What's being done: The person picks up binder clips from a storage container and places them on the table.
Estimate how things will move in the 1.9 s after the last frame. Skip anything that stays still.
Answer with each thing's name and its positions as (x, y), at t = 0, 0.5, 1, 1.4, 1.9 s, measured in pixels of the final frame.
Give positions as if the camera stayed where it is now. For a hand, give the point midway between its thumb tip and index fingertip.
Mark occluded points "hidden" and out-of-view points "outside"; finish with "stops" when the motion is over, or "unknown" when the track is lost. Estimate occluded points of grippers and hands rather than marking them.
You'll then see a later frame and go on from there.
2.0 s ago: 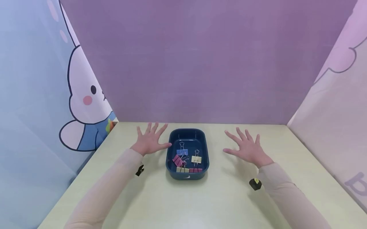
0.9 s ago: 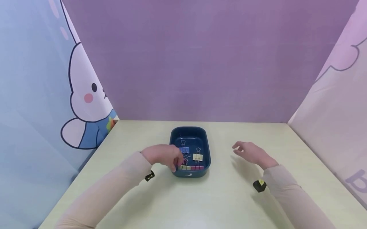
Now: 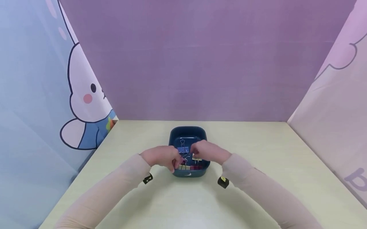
small pink binder clip: (196, 168) (197, 167) (213, 127) (213, 143) (215, 146)
right hand: (191, 156) (194, 161) (213, 123) (211, 136) (213, 139)

